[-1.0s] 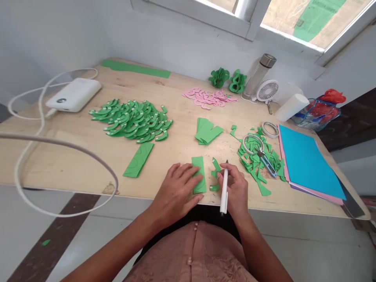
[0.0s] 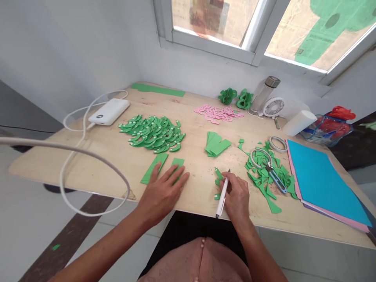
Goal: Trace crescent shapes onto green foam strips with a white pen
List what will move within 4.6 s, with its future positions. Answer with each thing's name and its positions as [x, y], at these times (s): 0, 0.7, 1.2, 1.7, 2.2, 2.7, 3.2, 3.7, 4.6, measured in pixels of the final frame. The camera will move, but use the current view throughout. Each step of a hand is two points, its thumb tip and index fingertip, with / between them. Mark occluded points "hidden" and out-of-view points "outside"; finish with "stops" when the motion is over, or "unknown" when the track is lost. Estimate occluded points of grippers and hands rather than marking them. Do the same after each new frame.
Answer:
white pen: [223, 195] [221, 193] [222, 193] [226, 193] [220, 195] [208, 191] [210, 194] [214, 201] [210, 205]
green foam strip: [175, 171] [162, 172] stops
green foam strip: [212, 143] [215, 141] [212, 144] [200, 173] [202, 181] stops
green crescent template: [219, 183] [219, 182] [218, 182] [219, 182] [210, 184] [203, 181] stops
left hand: [179, 184]/[191, 177] [214, 152]/[212, 148] [216, 149]/[213, 145] [194, 182]/[195, 178] [196, 194]/[199, 192] [193, 189]/[198, 189] [196, 193]/[199, 188] [194, 197]/[200, 184] [196, 197]/[199, 184]
right hand: [224, 181]/[221, 177] [224, 181]/[220, 176] [223, 181]/[220, 176] [223, 180]/[222, 176] [212, 181]/[213, 176] [206, 179]/[206, 173] [207, 180]/[205, 174] [208, 187]/[203, 180] [210, 192]/[202, 183]

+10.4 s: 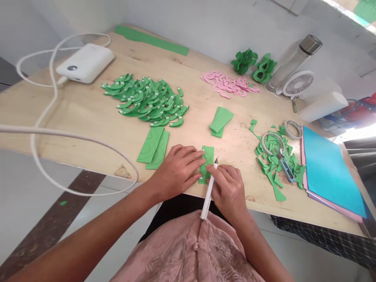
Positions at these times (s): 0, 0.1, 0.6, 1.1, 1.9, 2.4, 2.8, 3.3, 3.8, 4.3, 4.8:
white pen: [209, 190] [209, 191] [209, 191] [209, 191] [209, 187] [206, 183] stops

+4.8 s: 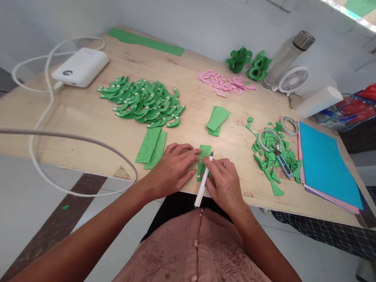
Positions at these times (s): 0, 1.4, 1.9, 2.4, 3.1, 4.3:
white pen: [204, 181] [204, 180] [228, 154] [223, 150] stops
left hand: [193, 170]/[199, 163] [196, 173]/[203, 161] [196, 172]/[205, 158] stops
right hand: [207, 173]/[200, 162] [207, 172]/[200, 161] [211, 149]/[206, 146] [206, 147]/[203, 145] stops

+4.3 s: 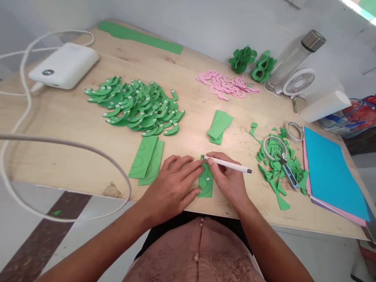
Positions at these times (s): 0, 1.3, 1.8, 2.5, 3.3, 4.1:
white pen: [227, 164] [235, 179] [237, 185] [236, 188] [235, 191] [237, 185]
right hand: [209, 161]/[204, 158] [216, 172]/[210, 169] [218, 176]/[212, 173] [218, 179]/[212, 175] [216, 182]/[211, 179] [217, 180]/[211, 178]

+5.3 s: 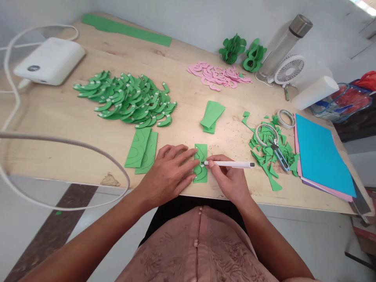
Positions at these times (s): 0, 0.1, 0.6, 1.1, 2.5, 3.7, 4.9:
white pen: [229, 164] [229, 164] [229, 165] [230, 168] [231, 174] [237, 184] [229, 185]
right hand: [209, 163]/[205, 163] [209, 163]/[205, 163] [210, 163]/[205, 164] [212, 165]/[206, 166] [213, 169]/[208, 168] [218, 174]/[211, 167] [213, 173]/[205, 164]

